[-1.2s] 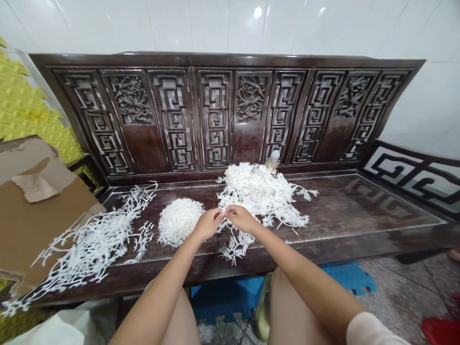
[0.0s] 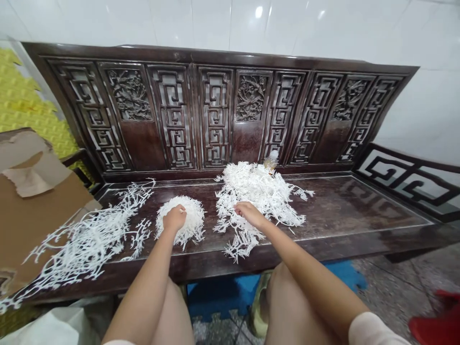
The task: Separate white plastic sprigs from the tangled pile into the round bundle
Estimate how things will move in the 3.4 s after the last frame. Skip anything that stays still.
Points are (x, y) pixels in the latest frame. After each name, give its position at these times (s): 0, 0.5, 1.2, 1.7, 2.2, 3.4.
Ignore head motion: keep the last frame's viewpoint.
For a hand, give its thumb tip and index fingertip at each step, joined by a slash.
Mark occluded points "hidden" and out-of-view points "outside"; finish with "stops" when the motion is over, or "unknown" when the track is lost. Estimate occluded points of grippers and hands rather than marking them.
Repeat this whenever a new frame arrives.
branching white plastic sprig cluster: (240, 237) (234, 238) (230, 235) (230, 231) (232, 234) (237, 237)
left hand: (182, 213)/(184, 213) (202, 206)/(202, 207) (221, 203)/(225, 213) (237, 218)/(231, 205) (227, 205)/(225, 217) (192, 203)/(184, 201)
right hand: (235, 205)/(238, 213) (229, 212)/(229, 219) (230, 208)/(230, 213) (232, 196)/(231, 197) (228, 199)/(228, 206) (230, 204)/(235, 209)

